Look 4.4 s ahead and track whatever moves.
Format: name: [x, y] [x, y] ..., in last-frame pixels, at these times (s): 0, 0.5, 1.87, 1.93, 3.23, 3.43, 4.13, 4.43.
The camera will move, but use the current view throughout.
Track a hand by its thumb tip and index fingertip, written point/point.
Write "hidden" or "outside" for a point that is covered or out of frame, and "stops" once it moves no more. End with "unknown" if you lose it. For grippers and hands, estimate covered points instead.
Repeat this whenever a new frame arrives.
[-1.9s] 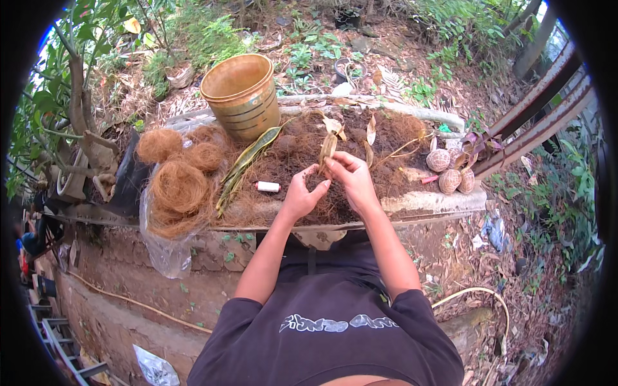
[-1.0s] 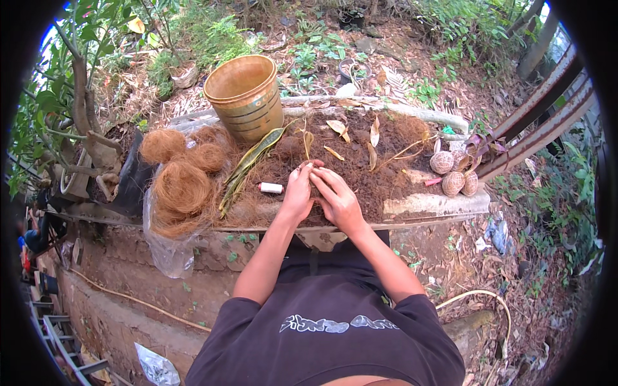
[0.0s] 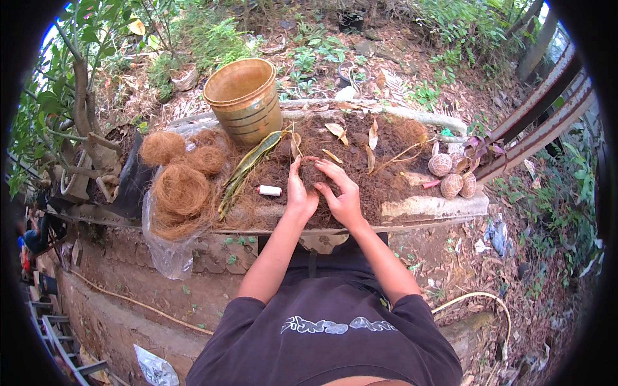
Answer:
soil ball with wilted plant: [308, 173] [310, 175] [312, 180] [313, 179] [294, 178] [295, 184] [294, 190] [295, 190]
left hand: [295, 159]/[311, 156] [303, 164]/[313, 168] [307, 165]/[319, 166] [305, 163]/[322, 166] [289, 160]/[297, 173] [289, 167]/[296, 177] [289, 174]/[294, 180] [290, 173]/[295, 179]
right hand: [318, 186]/[318, 165] [316, 199]/[309, 179] [317, 197]/[320, 174] [319, 196]/[323, 174] [335, 189]/[336, 183] [329, 199]/[333, 187] [318, 208]/[315, 196] [326, 206]/[323, 198]

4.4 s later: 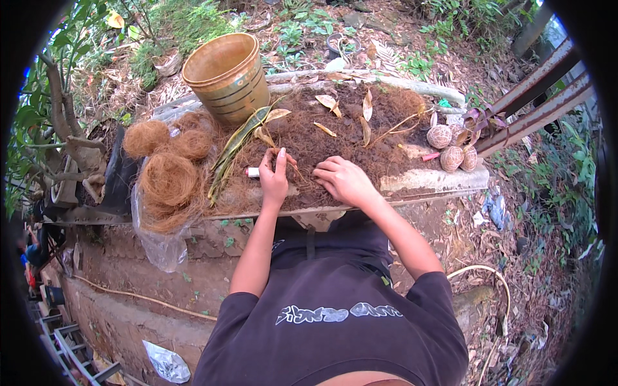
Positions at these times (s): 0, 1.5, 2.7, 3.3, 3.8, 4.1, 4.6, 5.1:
soil ball with wilted plant: [288, 168] [303, 160] [297, 154] [295, 151] [305, 152] stops
left hand: [281, 150]/[286, 156] [293, 141]/[316, 150] [285, 130]/[295, 141] [278, 125]/[290, 136] [296, 132]/[304, 137] [299, 133]/[311, 137] stops
right hand: [321, 183]/[317, 174] [305, 182]/[304, 157] [319, 166]/[321, 147] [327, 166]/[324, 170] [315, 169]/[310, 162] [309, 173]/[310, 136] [317, 173]/[297, 157] [316, 172]/[300, 158]

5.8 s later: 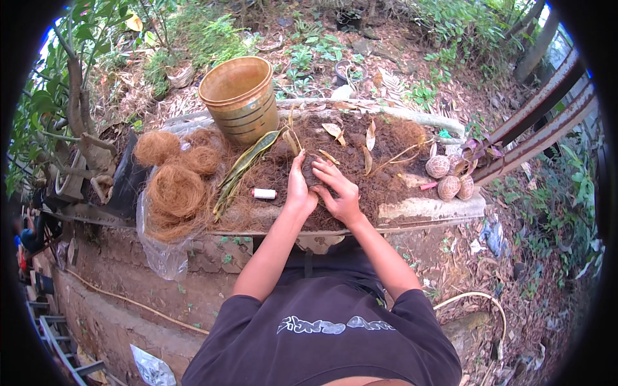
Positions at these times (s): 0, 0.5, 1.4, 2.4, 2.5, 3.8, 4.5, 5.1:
left hand: [300, 153]/[316, 153] [300, 157]/[304, 161] [308, 161]/[313, 169] [302, 161]/[316, 163] [303, 161]/[316, 163] [305, 154]/[318, 162] [301, 163]/[314, 167] [301, 157]/[313, 157]
right hand: [314, 188]/[314, 170] [310, 190]/[307, 178] [317, 197]/[308, 186] [318, 194]/[315, 187] [318, 194]/[316, 187] [314, 193]/[314, 172] [310, 200]/[311, 176] [311, 196]/[315, 165]

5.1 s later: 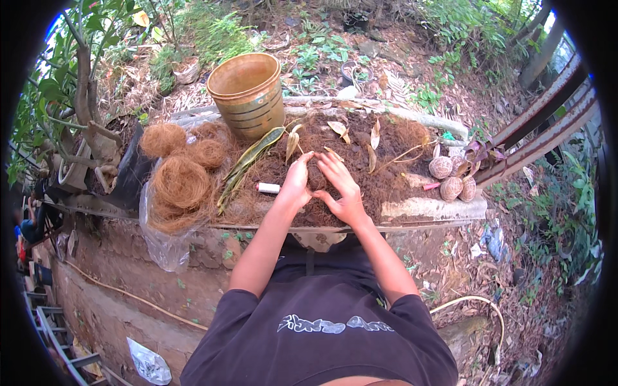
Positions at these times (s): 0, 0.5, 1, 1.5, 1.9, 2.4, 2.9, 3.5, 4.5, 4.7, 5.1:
left hand: [306, 153]/[318, 154] [301, 152]/[317, 154] [312, 155]/[323, 160] [321, 153]/[328, 160] [321, 151]/[332, 162] [302, 152]/[318, 157] [315, 160]/[321, 166] [322, 159]/[327, 171] [312, 152]/[319, 159] [310, 155]/[317, 163] [311, 155]/[319, 164]
right hand: [315, 191]/[320, 161] [315, 187]/[317, 164] [319, 186]/[319, 170] [320, 188]/[319, 178] [321, 189]/[321, 168] [318, 185]/[319, 162] [319, 191]/[318, 179] [315, 191]/[328, 158] [324, 188]/[325, 155] stops

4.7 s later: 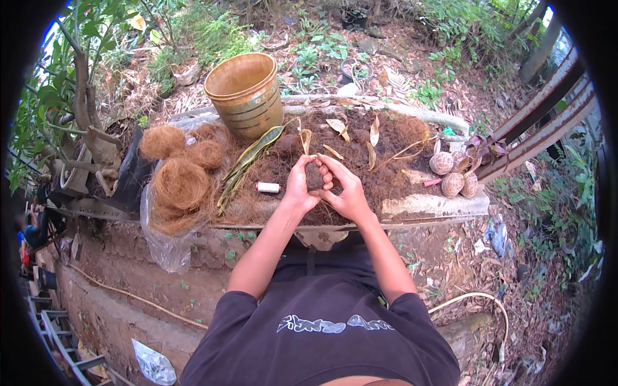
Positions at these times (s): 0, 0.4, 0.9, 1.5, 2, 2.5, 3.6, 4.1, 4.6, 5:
soil ball with wilted plant: [314, 174] [315, 175] [319, 175] [324, 175] [318, 173] [317, 174] [322, 169] [330, 162] [313, 171] [320, 174]
left hand: [309, 154]/[316, 163] [309, 154]/[318, 164] [316, 158]/[325, 170] [325, 161]/[331, 173] [312, 154]/[319, 160] [314, 155]/[324, 163] [311, 153]/[323, 156] [310, 146]/[329, 150] [309, 155]/[317, 162] [321, 159]/[326, 164]
right hand: [319, 191]/[322, 157] [310, 193]/[320, 155] [316, 195]/[322, 152] [325, 187]/[326, 154] [322, 186]/[324, 169] [319, 183]/[319, 171] [322, 179]/[325, 160] [329, 177]/[340, 150] [317, 186]/[312, 171] [319, 184]/[325, 156]

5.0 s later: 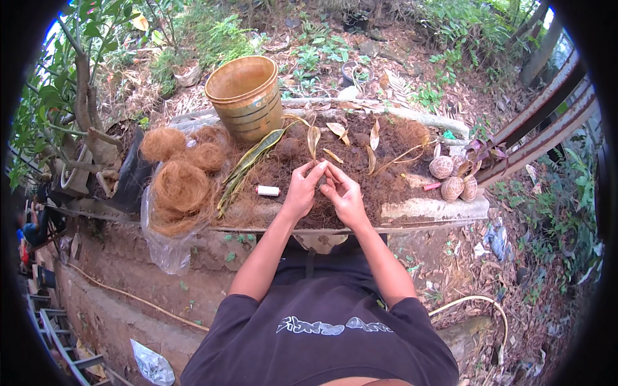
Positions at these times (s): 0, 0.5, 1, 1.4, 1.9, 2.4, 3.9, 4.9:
soil ball with wilted plant: [320, 179] [308, 173] [317, 179] [318, 180] [322, 172] [326, 173] [316, 177] [321, 173]
left hand: [321, 164]/[326, 168] [317, 165]/[316, 164] [316, 163]/[326, 164] [314, 163]/[322, 167] [309, 156]/[328, 154] [313, 157]/[331, 160] [308, 159]/[320, 163] [308, 155]/[322, 158]
right hand: [318, 188]/[325, 161] [331, 175]/[340, 155] [324, 196]/[315, 182] [321, 195]/[317, 179] [327, 184]/[327, 165] [327, 188]/[335, 164] [317, 193]/[316, 175] [321, 191]/[325, 165]

